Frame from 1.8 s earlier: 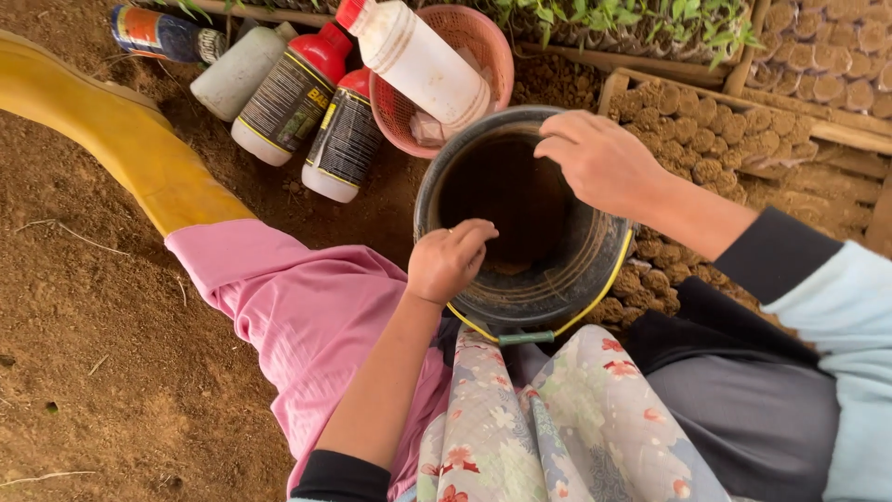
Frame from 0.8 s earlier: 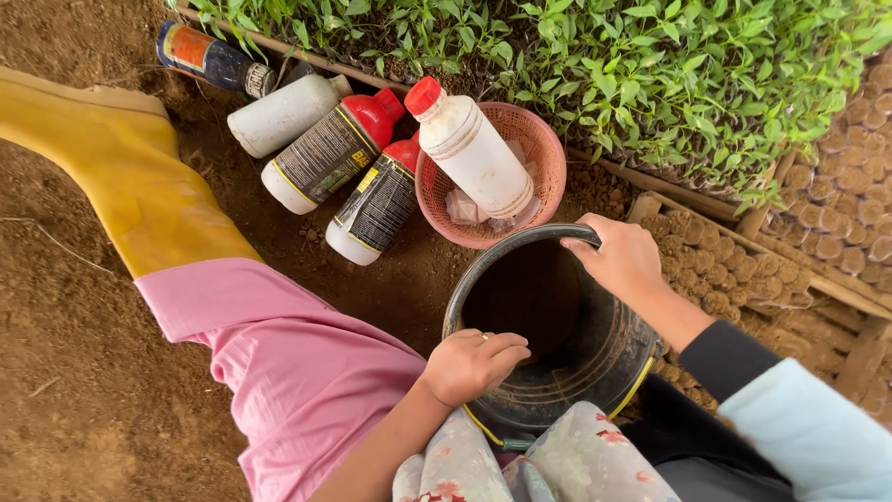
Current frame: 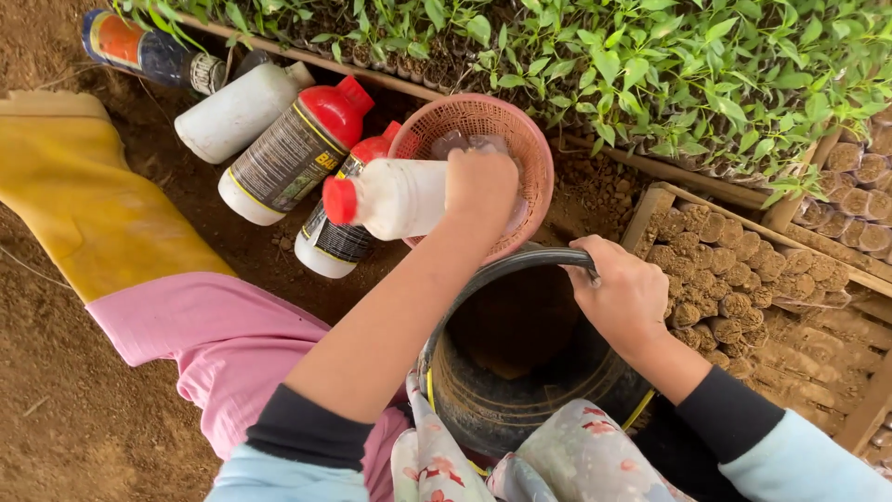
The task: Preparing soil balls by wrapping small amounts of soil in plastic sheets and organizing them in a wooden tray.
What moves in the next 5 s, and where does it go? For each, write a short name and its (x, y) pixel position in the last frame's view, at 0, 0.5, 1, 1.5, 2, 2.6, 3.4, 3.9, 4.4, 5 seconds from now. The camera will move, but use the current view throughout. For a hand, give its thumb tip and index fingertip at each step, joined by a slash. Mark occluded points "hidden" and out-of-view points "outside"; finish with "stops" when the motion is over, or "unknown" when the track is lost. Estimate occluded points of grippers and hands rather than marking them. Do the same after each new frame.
black bucket with yellow handle: (532, 351) (531, 351) (528, 347) (538, 348) (536, 333) (539, 345) (545, 331) stops
white bottle with red cap: (407, 198) (408, 168) (407, 142) (436, 157) stops
small clear plastic sleeve: hidden hidden hidden hidden hidden hidden hidden (520, 365) (511, 349) (507, 341)
left hand: (498, 175)/(499, 181) (504, 184)/(509, 169) (508, 174)/(516, 176) (494, 333)/(487, 328) (470, 348)/(495, 345) (455, 349)/(491, 335) (466, 347)/(492, 333) (481, 343)/(487, 334) (499, 355)/(491, 349) (493, 347)/(489, 349)
right hand: (568, 262)/(577, 249) (562, 261)/(575, 257) (559, 257)/(580, 254) (557, 253)/(582, 250) (562, 240)/(584, 235) (532, 294)/(535, 275) (523, 319)/(523, 312) (524, 351)/(526, 361) (526, 333)/(521, 322) (525, 331)/(519, 303)

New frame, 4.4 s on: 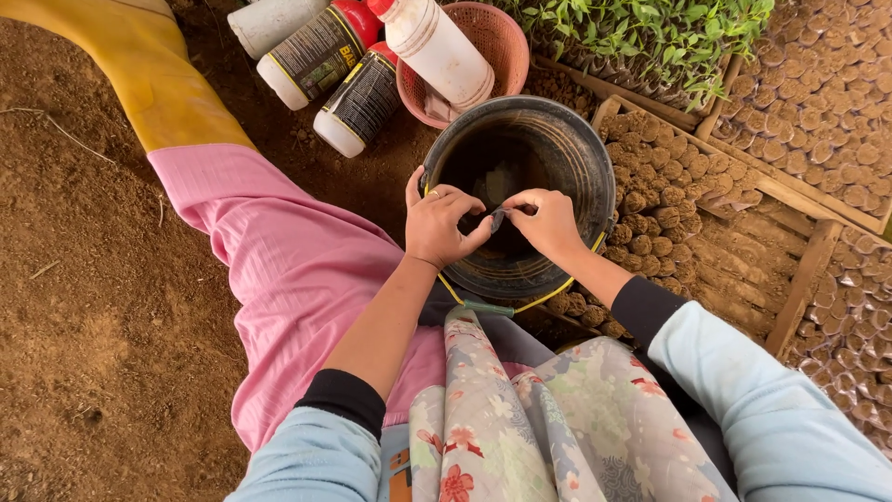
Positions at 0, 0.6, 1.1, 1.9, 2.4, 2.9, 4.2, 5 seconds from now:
small clear plastic sleeve: (496, 219) (493, 215) (497, 209) (497, 205) (496, 206) (495, 212) (494, 196) (484, 186)
brown soil ball: hidden hidden hidden hidden hidden hidden (524, 236) (503, 181)
left hand: (486, 212)/(480, 210) (481, 212)/(478, 216) (493, 204)/(484, 211) (492, 201)/(486, 204) (482, 194)/(479, 196) (486, 196)/(485, 198) (477, 194)/(485, 193) (477, 194)/(483, 184)
right hand: (509, 212)/(506, 204) (509, 212)/(505, 190) (501, 213)/(496, 215) (506, 206)/(495, 205) (523, 228)/(510, 223) (511, 219)/(501, 215) (512, 230)/(507, 221) (488, 195)/(492, 182)

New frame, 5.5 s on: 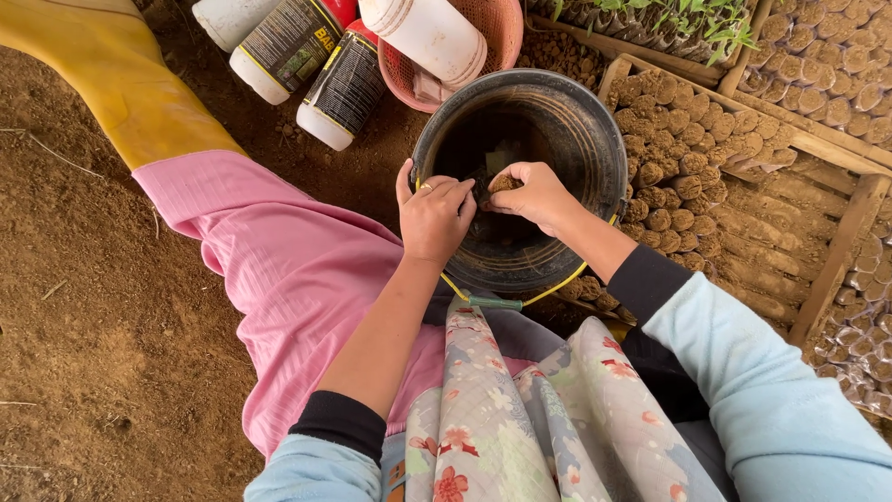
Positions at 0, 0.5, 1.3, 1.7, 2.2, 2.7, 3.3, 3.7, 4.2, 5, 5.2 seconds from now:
brown soil ball: (500, 184) (500, 216) (493, 223) (507, 226) (509, 206) (505, 206) (509, 208) (501, 209) (498, 210) (507, 212) (507, 213)
left hand: (464, 187)/(472, 181) (466, 189)/(474, 186) (465, 190)/(472, 188) (465, 191)/(472, 187) (481, 201)/(476, 191) (486, 196)/(471, 197) (471, 187)/(465, 194) (472, 181)/(468, 184) (470, 180)/(466, 182) (460, 180)/(461, 189) (460, 181)/(460, 191)
right hand: (489, 204)/(490, 189) (495, 230)/(491, 213) (491, 236)/(485, 220) (486, 216)/(492, 217) (488, 193)/(493, 194) (487, 190)/(491, 190) (492, 195)/(493, 193) (481, 194)/(485, 193) (476, 191)/(483, 193) (491, 198)/(493, 198) (490, 199)/(492, 199)

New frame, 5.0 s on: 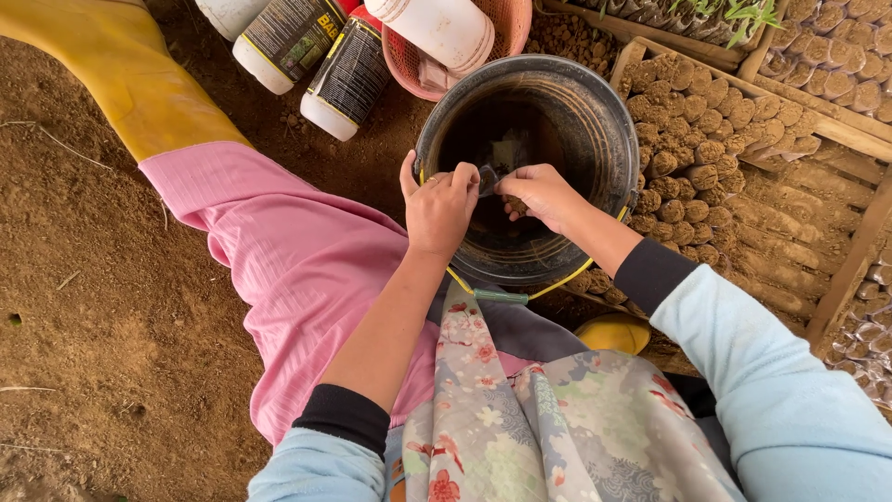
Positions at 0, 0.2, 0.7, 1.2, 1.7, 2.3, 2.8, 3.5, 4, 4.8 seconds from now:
brown soil ball: (514, 205) (513, 205) (511, 207) (509, 204) (496, 177) (492, 181) (486, 183) hidden hidden (500, 213)
left hand: (465, 173)/(465, 182) (465, 174)/(465, 184) (466, 178)/(474, 183) (468, 180)/(475, 178) (467, 185)/(471, 182) (465, 181)/(473, 175) (464, 179)/(471, 170) stops
right hand: (497, 191)/(499, 190) (496, 191)/(498, 192) (493, 194)/(495, 194) (491, 193)/(494, 188) (491, 189)/(484, 173) (487, 188)/(479, 171) (478, 188)/(474, 170) (474, 194)/(474, 171) (524, 197)/(535, 176) (495, 217)/(495, 208)

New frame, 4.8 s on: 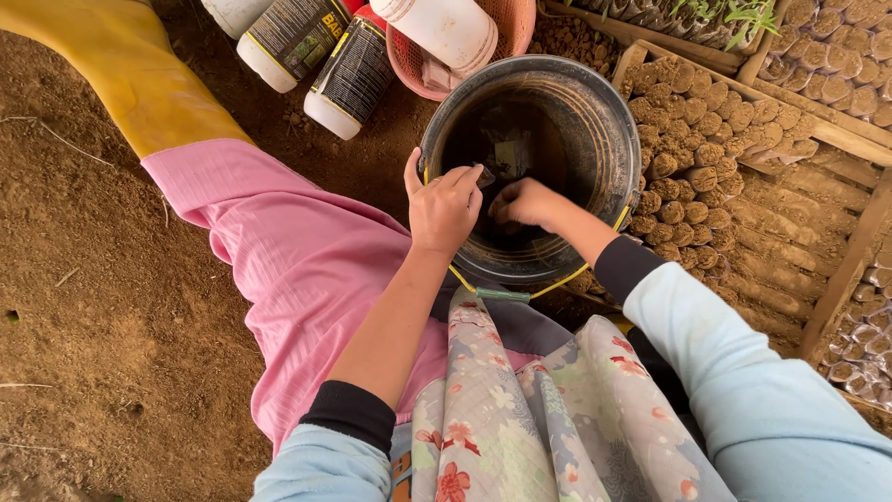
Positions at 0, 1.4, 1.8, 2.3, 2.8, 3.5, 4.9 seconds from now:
small clear plastic sleeve: (485, 177) (476, 182) (476, 180) hidden hidden (496, 151) (489, 183)
brown soil ball: (500, 213) (487, 163) (487, 162) hidden hidden hidden hidden
right hand: (495, 217)/(495, 209) (476, 181)/(473, 162) (477, 183)/(474, 162) (512, 196)/(511, 169) (491, 186)/(494, 163) (496, 163)/(487, 155) (514, 189)/(504, 158)

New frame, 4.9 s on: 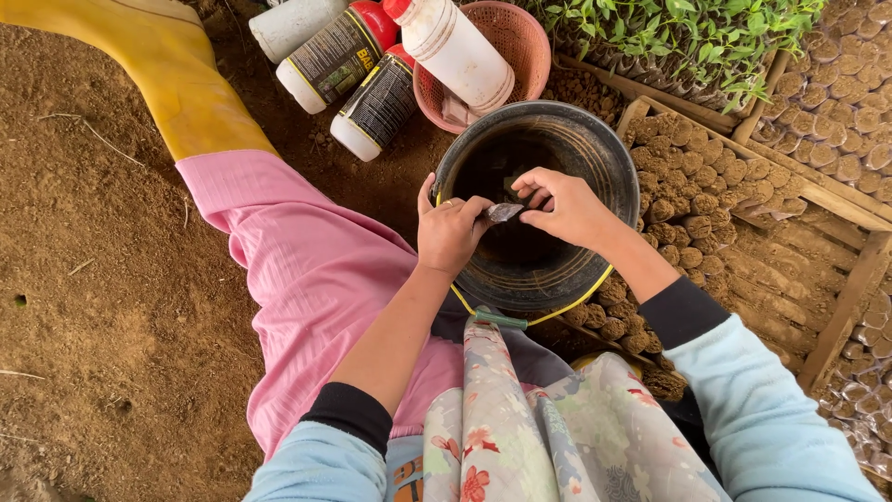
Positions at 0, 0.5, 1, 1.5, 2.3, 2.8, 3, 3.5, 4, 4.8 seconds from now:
small clear plastic sleeve: (502, 213) (503, 212) (494, 214) (498, 211) (492, 215) stops
right hand: (525, 220)/(518, 191) (530, 213)/(521, 196) (513, 218)/(503, 197) (520, 210)/(510, 204) (507, 221)/(507, 219) (492, 219)/(498, 221) (493, 217)/(492, 218) (505, 224)/(500, 206) (500, 219)/(501, 218) (494, 229)/(504, 224)

